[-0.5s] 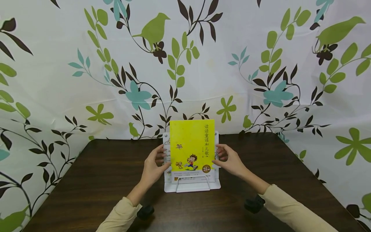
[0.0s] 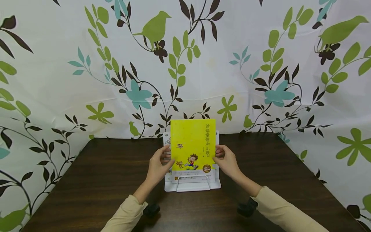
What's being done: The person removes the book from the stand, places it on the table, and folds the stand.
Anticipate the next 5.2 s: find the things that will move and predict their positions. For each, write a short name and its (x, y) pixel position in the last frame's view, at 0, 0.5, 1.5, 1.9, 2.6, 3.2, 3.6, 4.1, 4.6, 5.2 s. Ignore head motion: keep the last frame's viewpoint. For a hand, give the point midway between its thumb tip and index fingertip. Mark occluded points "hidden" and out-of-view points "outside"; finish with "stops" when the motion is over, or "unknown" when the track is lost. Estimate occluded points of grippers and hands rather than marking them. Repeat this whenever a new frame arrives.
yellow children's book: (193, 150) (193, 151) (192, 149) (191, 147) (191, 135) (198, 127) (210, 135) (227, 149) (242, 162) (252, 171)
left hand: (170, 154) (169, 154) (169, 155) (169, 153) (167, 139) (172, 134) (188, 142) (206, 152) (224, 164) (235, 174)
right hand: (214, 154) (213, 155) (211, 155) (209, 152) (210, 139) (220, 131) (233, 137) (248, 147) (259, 158) (270, 170)

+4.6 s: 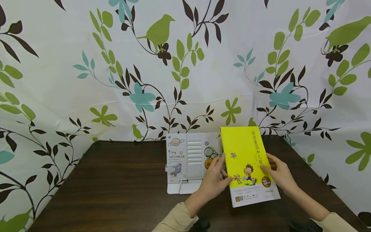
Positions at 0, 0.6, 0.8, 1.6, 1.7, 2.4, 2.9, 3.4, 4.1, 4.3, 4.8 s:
yellow children's book: (248, 166) (257, 175) (258, 176) (256, 175) (256, 175) (253, 176) (253, 176) (251, 177) (256, 176) stops
left hand: (229, 168) (240, 178) (240, 180) (238, 181) (237, 181) (237, 182) (240, 184) (241, 184) (249, 182) (247, 179) (203, 171)
right hand: (264, 161) (276, 174) (279, 176) (277, 175) (275, 176) (274, 175) (273, 176) (274, 178) (267, 166) (261, 163) (246, 159)

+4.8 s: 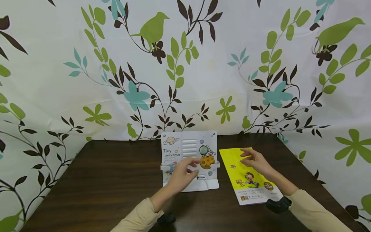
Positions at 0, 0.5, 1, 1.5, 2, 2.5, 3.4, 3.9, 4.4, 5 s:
left hand: (198, 169) (162, 160) (159, 154) (159, 155) (159, 157) (159, 161) (162, 167) (158, 152) (162, 148) (162, 148)
right hand: (241, 157) (223, 155) (216, 155) (216, 154) (215, 154) (213, 151) (211, 147) (214, 153) (201, 179) (196, 178)

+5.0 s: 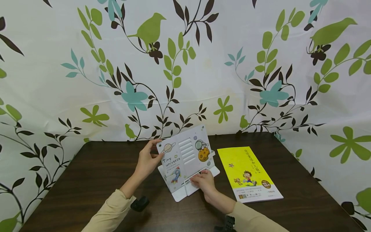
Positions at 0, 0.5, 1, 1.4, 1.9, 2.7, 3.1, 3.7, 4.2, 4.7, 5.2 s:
left hand: (160, 148) (160, 148) (159, 151) (160, 157) (164, 166) (173, 168) (173, 169) (166, 170) (166, 176) (167, 180) (167, 181)
right hand: (194, 177) (194, 176) (194, 175) (195, 172) (193, 171) (193, 167) (193, 166) (191, 165) (181, 173) stops

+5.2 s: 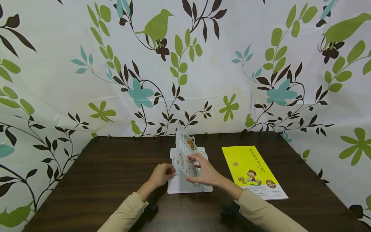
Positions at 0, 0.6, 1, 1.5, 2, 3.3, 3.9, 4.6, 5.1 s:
left hand: (171, 177) (171, 177) (171, 177) (171, 177) (172, 178) (170, 175) (180, 158) (178, 159) (174, 162)
right hand: (185, 169) (185, 169) (188, 168) (197, 167) (198, 167) (195, 167) (190, 168) (188, 172) (192, 181)

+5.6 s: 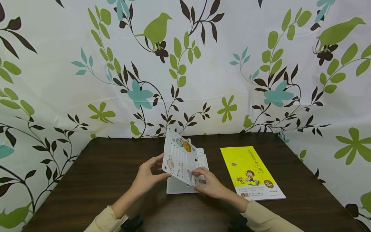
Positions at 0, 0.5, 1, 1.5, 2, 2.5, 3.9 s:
white folding book stand: (183, 163) (179, 166) (179, 169) stops
left hand: (166, 165) (156, 174) (150, 185) stops
right hand: (191, 183) (189, 185) (189, 187) (189, 188) (198, 176) (204, 179) (201, 180)

